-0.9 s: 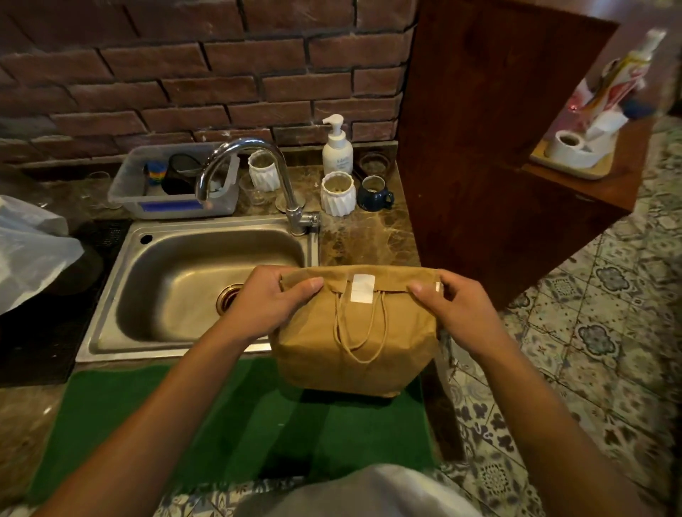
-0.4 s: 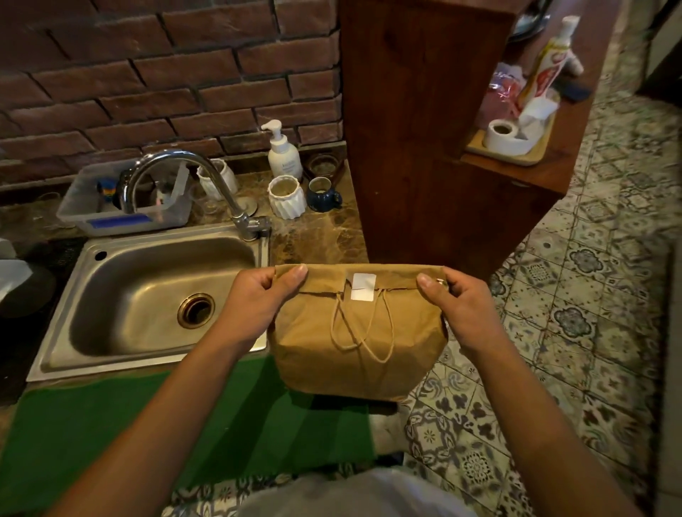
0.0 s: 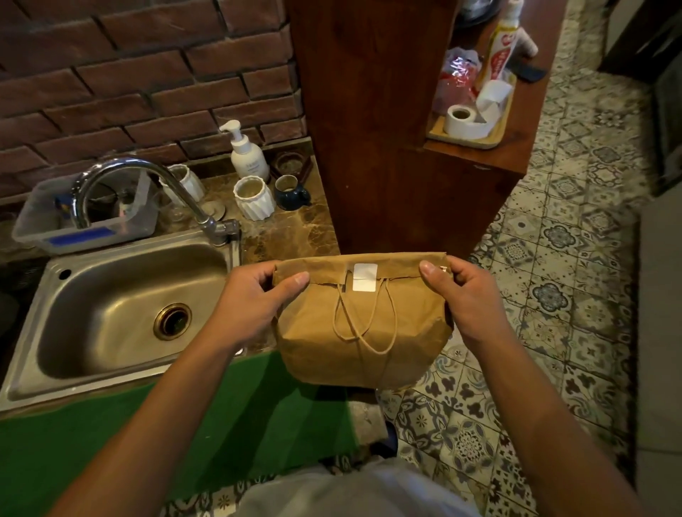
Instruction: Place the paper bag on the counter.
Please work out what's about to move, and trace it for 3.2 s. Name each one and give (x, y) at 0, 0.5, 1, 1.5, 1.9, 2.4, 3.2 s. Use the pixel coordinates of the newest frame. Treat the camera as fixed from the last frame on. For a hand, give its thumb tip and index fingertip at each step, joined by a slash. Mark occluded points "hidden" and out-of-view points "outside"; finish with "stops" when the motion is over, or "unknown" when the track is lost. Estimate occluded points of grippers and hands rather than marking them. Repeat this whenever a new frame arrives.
brown paper bag: (362, 320) (397, 364) outside hidden hidden hidden hidden
left hand: (306, 276)/(310, 271) (340, 280)/(350, 280) outside unknown
right hand: (424, 264)/(416, 268) (506, 340)/(508, 322) outside unknown

